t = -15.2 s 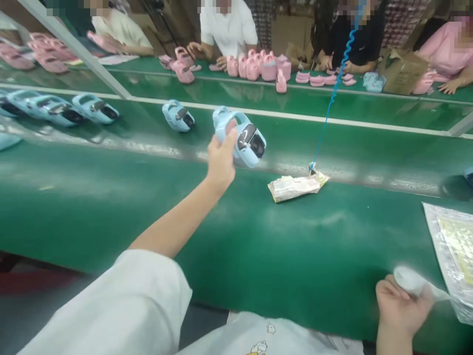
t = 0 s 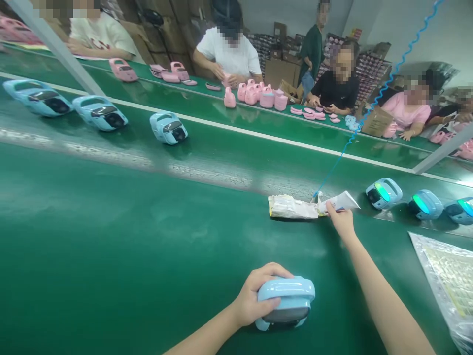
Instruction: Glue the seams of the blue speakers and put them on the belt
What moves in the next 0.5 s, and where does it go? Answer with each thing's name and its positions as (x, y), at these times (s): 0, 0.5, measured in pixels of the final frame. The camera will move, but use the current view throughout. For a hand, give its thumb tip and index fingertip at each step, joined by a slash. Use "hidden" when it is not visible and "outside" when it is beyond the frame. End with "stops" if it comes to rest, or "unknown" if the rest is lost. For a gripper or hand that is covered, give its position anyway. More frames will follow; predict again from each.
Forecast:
light blue speaker: (285, 302) (284, 291)
left hand: (280, 301)/(289, 295) (279, 288)/(286, 289)

